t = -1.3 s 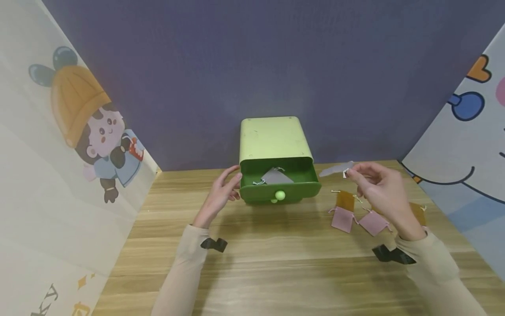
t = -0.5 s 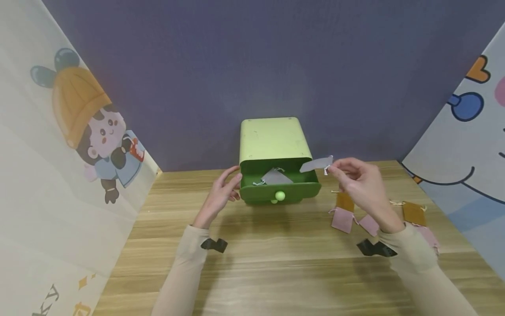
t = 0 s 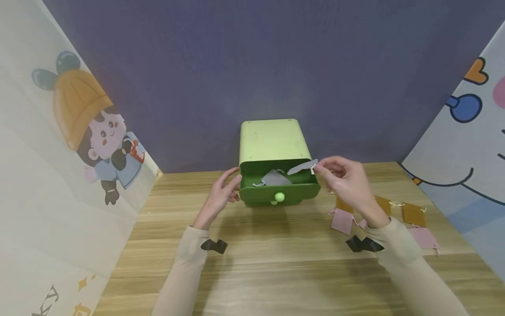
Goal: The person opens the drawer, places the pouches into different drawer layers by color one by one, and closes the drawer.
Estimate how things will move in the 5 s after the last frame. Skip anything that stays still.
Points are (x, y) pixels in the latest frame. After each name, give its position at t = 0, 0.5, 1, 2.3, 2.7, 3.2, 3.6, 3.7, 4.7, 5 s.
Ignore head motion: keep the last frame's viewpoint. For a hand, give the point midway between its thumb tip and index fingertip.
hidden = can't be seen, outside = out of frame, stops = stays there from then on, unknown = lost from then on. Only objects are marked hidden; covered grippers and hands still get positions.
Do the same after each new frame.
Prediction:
gray drawstring pouch: (303, 167) (291, 166) (281, 168) (286, 176) stops
right hand: (319, 170) (303, 167) (296, 167) (294, 169) (302, 166) (310, 165) (316, 170) (317, 170) (303, 194) (294, 201)

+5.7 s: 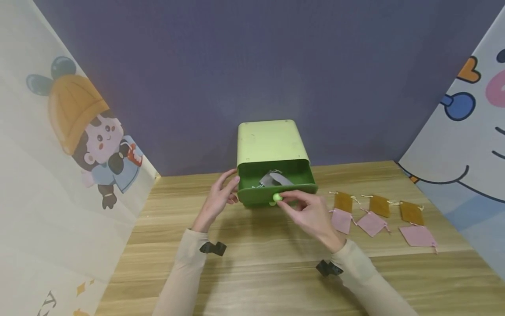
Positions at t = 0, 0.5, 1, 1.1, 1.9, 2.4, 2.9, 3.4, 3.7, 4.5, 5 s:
green drawer with round knob: (277, 189) (276, 187) (276, 185) (276, 184) (276, 182) (276, 180) (276, 179) (275, 177) (275, 175) (274, 172) (273, 169)
right hand: (280, 203) (280, 200) (280, 196) (279, 195) (279, 191) (279, 189) (278, 187) (278, 184) (278, 181) (277, 176) (276, 173)

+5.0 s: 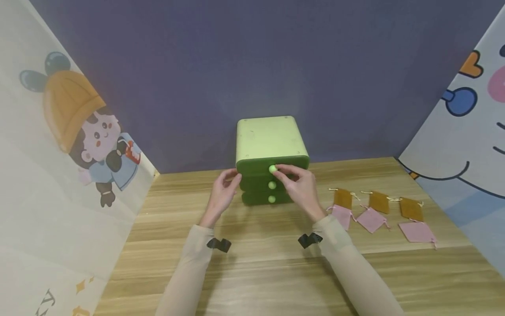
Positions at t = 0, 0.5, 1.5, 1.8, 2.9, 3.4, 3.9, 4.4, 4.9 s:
right hand: (276, 170) (277, 171) (276, 180) (274, 186) (273, 188) (275, 191) (275, 192) (275, 195) (275, 198)

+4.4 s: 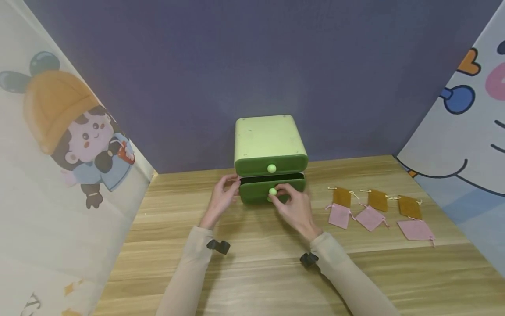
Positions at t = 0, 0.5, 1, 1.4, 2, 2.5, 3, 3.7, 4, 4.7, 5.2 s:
green drawer with round knob: (272, 188) (272, 190) (273, 192) (274, 193) (275, 196) stops
right hand: (274, 194) (274, 197) (275, 200) (276, 204) (277, 209) (277, 212) (284, 215) (302, 218) (311, 216) (328, 213) (335, 218)

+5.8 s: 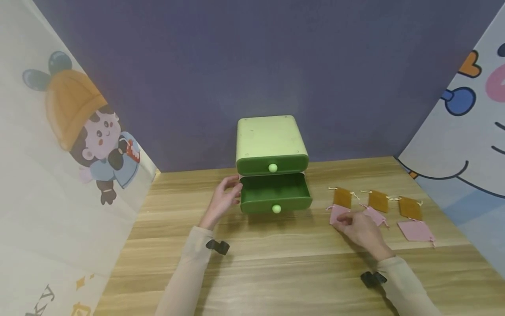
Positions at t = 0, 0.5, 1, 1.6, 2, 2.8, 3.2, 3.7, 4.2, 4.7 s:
pink drawstring pouch: (339, 214) (338, 213) (336, 211) (332, 209) (327, 203) (325, 196) (326, 193) (322, 190) (313, 187) (305, 186)
right hand: (340, 225) (338, 224) (337, 219) (337, 214) (335, 210) (337, 204) (338, 201) (335, 198) (327, 194) (318, 193)

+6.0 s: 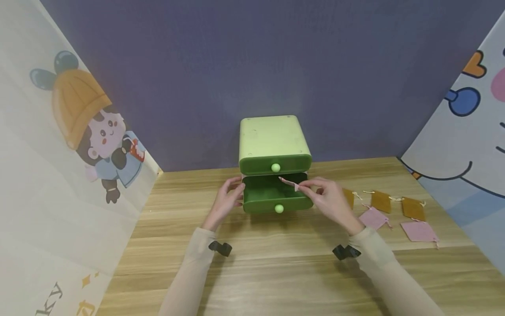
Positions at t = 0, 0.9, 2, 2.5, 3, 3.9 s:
right hand: (302, 189) (296, 190) (311, 185) (319, 188) (330, 193) (350, 204)

